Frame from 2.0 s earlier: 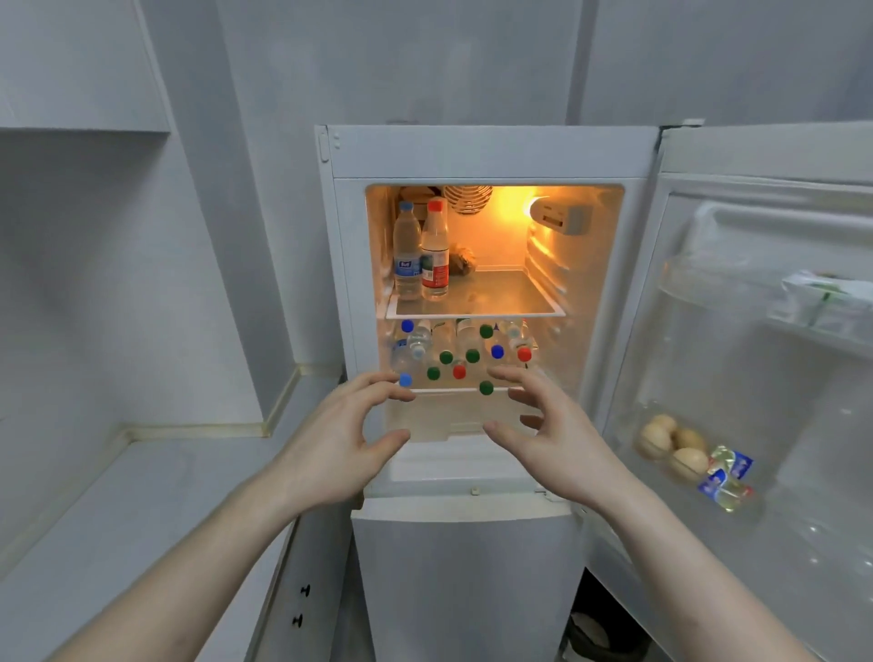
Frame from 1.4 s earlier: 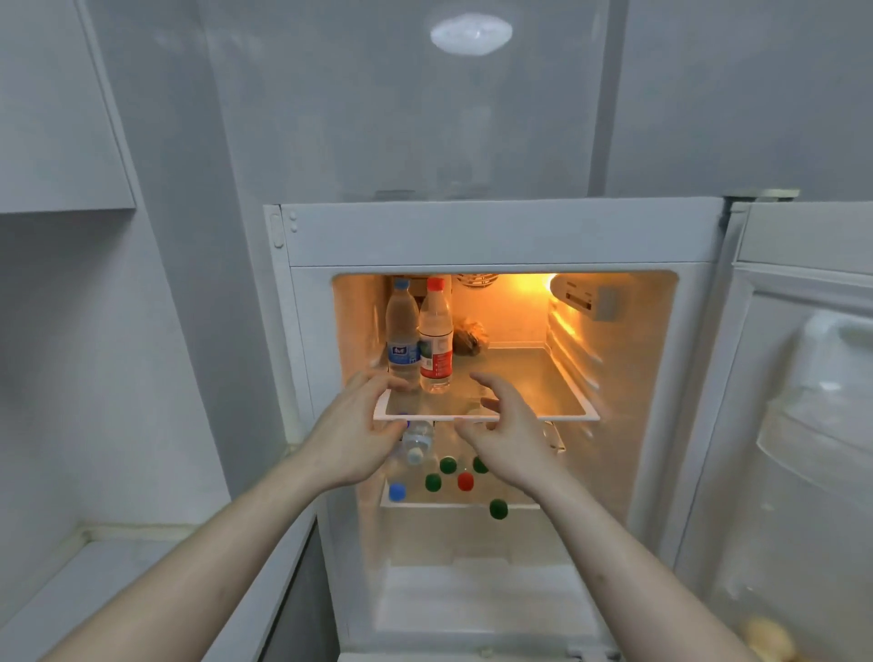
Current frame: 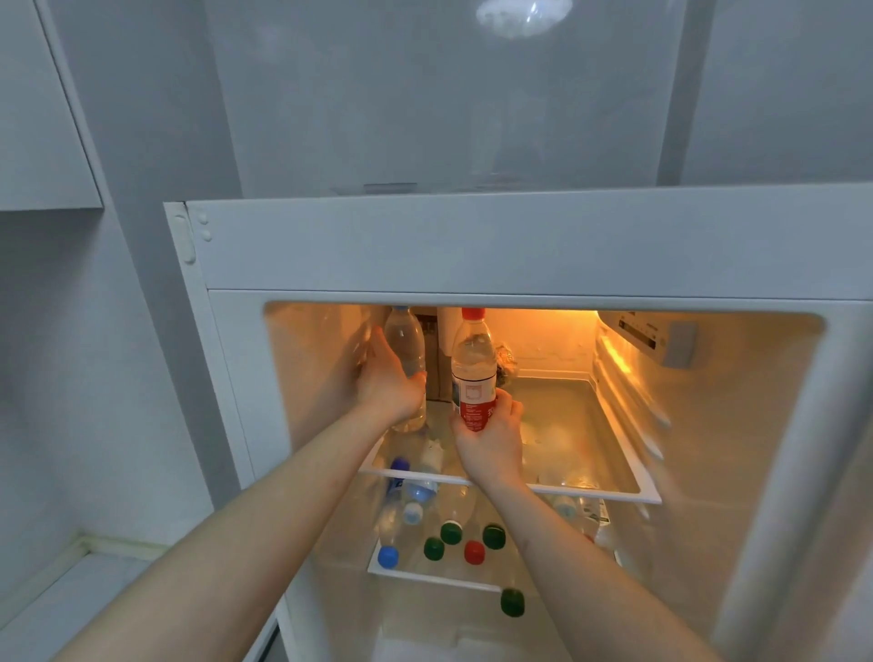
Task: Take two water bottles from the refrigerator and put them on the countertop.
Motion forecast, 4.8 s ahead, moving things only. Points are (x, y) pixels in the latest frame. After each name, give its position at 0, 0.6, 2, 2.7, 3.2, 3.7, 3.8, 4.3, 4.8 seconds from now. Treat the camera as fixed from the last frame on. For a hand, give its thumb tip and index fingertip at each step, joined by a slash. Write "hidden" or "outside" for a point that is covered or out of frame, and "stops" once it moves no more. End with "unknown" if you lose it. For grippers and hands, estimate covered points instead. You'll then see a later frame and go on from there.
blue-capped water bottle with blue label: (405, 366) (429, 366) outside hidden hidden hidden hidden hidden hidden
red-capped water bottle with red label: (473, 371) (479, 372) outside hidden hidden hidden hidden hidden hidden
left hand: (423, 373)/(377, 325) (445, 380)/(417, 343) outside unknown
right hand: (452, 412)/(489, 388) (456, 415)/(486, 389) outside unknown

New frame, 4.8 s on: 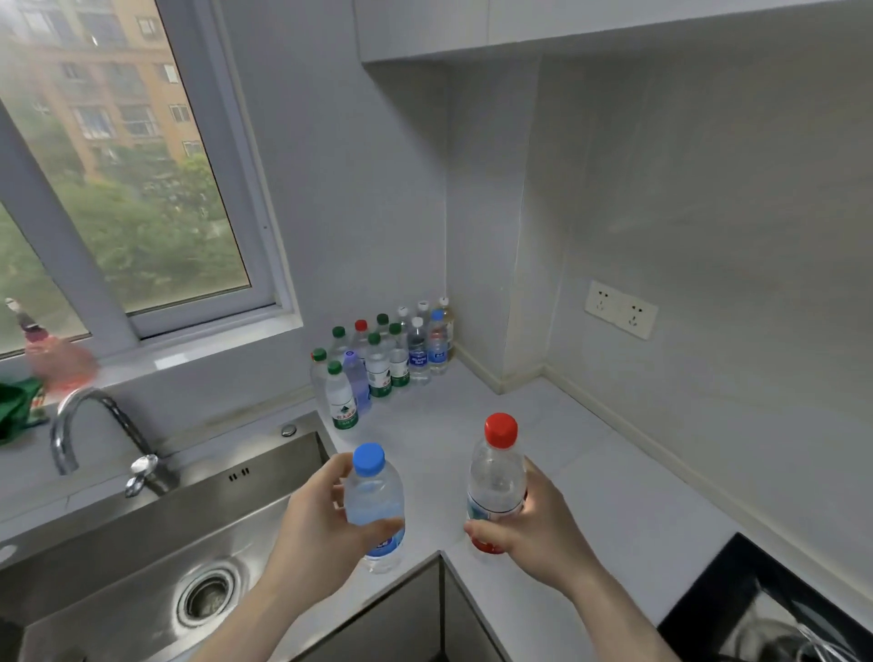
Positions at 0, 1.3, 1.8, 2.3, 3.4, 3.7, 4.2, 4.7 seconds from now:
blue-capped water bottle with blue label: (374, 508) (373, 445) (383, 414) (375, 382) (370, 374) (368, 376) (362, 381) (362, 381)
red-capped water bottle with red label: (495, 485) (427, 463) (427, 438) (422, 407) (390, 376) stops
left hand: (395, 530)/(380, 475) (376, 457)/(376, 432) (379, 420)/(388, 384) (370, 393)/(379, 361) (363, 371)/(370, 347) (358, 380)/(364, 350) (340, 385)/(346, 346) (357, 412)/(363, 376)
right hand: (473, 526)/(488, 489) (415, 463)/(427, 456) (418, 441)/(426, 428) (415, 401)/(426, 398) (381, 383)/(391, 367) (378, 384)/(389, 365) (385, 390)/(396, 361) (397, 420)/(408, 387)

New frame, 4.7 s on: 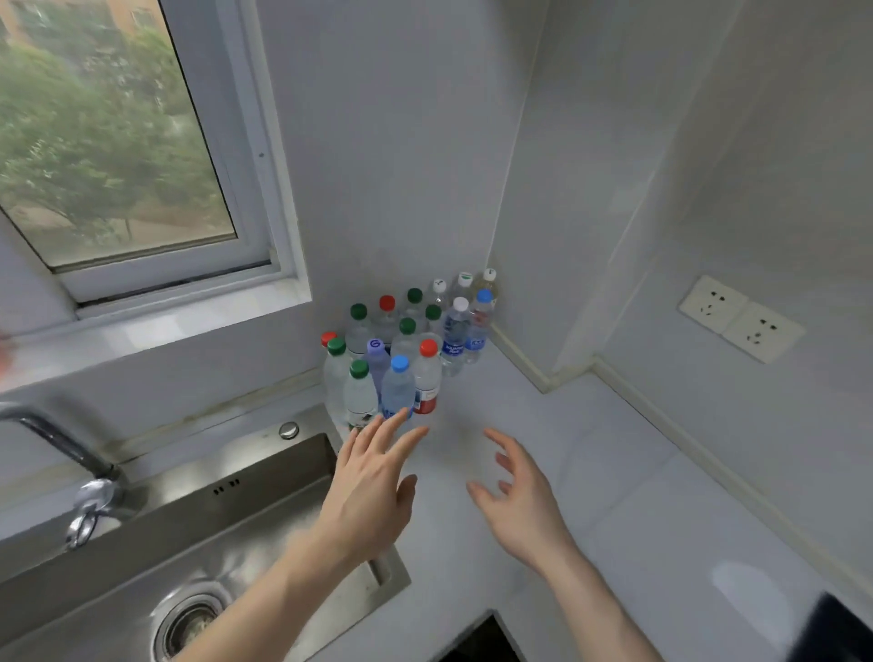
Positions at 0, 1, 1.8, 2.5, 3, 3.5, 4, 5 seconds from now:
left hand: (416, 467)/(426, 414) outside unknown
right hand: (474, 482)/(485, 430) outside unknown

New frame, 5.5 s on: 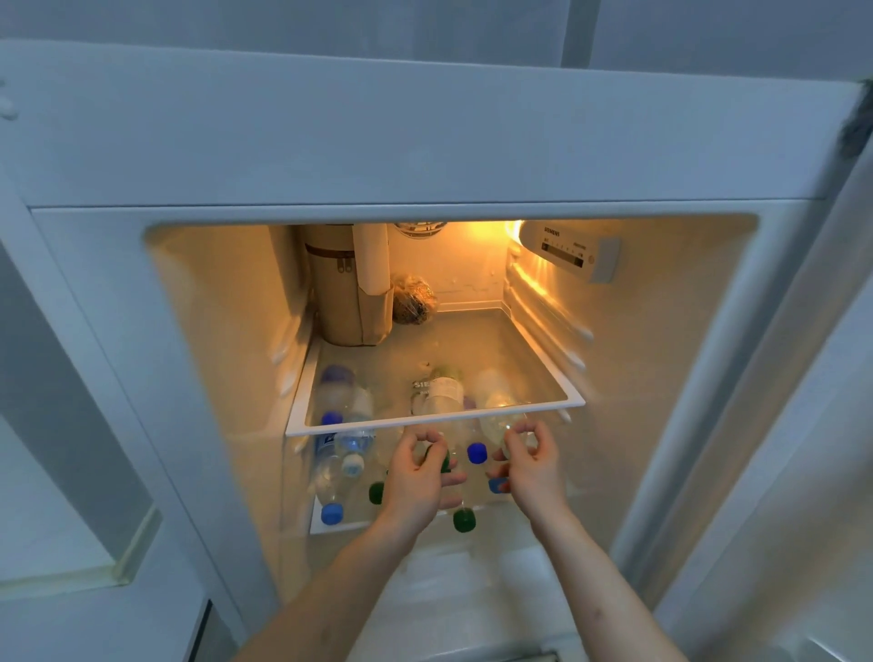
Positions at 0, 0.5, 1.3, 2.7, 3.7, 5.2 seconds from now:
green-capped water bottle with white and green label: (442, 415) (433, 493) outside hidden hidden hidden
pale blue water bottle with light blue cap: (502, 412) (539, 481) outside hidden hidden hidden
left hand: (438, 439)/(441, 440) (404, 524)/(408, 525) outside unknown
right hand: (513, 434)/(510, 436) (567, 499)/(556, 506) outside unknown

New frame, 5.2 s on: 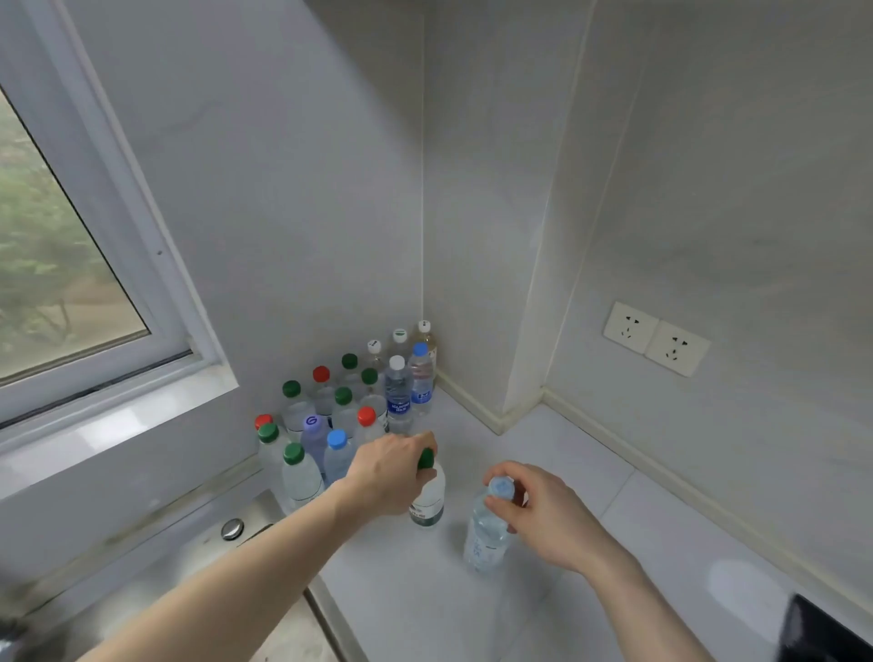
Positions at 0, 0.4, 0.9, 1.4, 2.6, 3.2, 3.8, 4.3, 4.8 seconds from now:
green-capped water bottle with white and green label: (427, 490) (420, 446) (407, 426) (402, 420) (397, 423) (397, 423) hidden hidden hidden
pale blue water bottle with light blue cap: (491, 527) (480, 469) (462, 420) (425, 405) (422, 408) (422, 408) hidden hidden hidden
left hand: (437, 464)/(431, 448) (428, 418)/(423, 406) (410, 401)/(403, 392) (402, 390)/(396, 386) (402, 465)/(415, 442) (495, 612)/(520, 587) outside unknown
right hand: (490, 497)/(489, 491) (478, 444)/(480, 439) (457, 399)/(457, 395) (422, 384)/(420, 378) (476, 476)/(473, 439) outside/(598, 607) unknown

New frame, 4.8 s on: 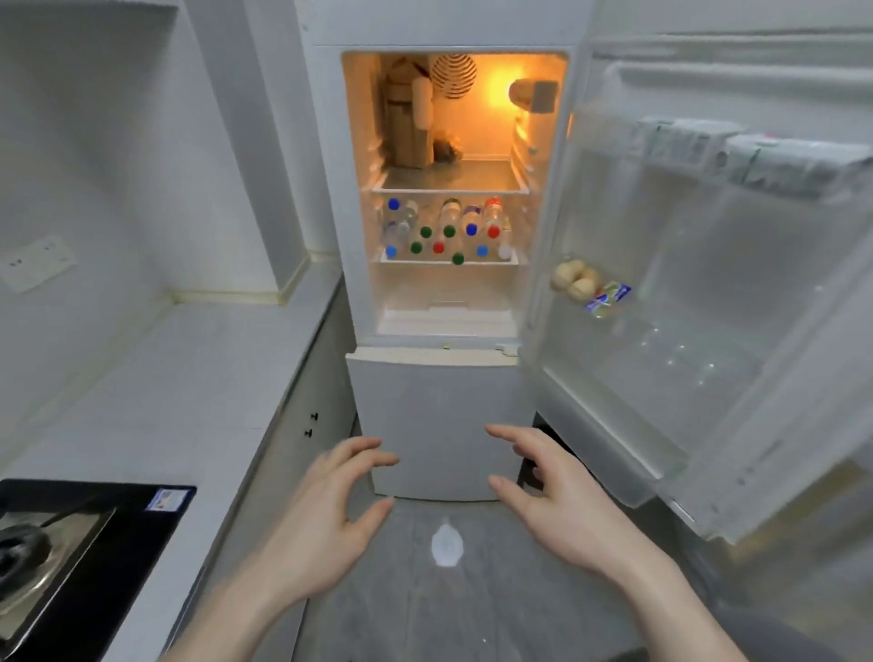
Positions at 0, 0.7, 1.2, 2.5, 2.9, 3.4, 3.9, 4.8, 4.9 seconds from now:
water bottle with dark blue cap and label: (471, 220) (471, 220) (471, 220) (474, 209) (473, 210) (470, 208) (465, 209) (388, 261) (374, 268)
red-capped water bottle with red and white label: (492, 218) (492, 218) (492, 218) (497, 213) (497, 217) (497, 205) (497, 197) (429, 253) (415, 254)
left hand: (392, 492)/(399, 456) (360, 325)/(371, 304) (393, 260)/(402, 245) (470, 224)/(482, 216) (468, 229)/(483, 220) (469, 217)/(470, 208) (463, 213)/(464, 205) (391, 251)/(389, 252) (376, 259)/(374, 258)
right hand: (495, 471)/(489, 423) (429, 315)/(435, 283) (439, 262)/(444, 237) (490, 239)/(493, 222) (490, 240)/(493, 230) (495, 213)/(497, 208) (503, 195)/(501, 188) (425, 237)/(426, 231) (410, 242)/(410, 237)

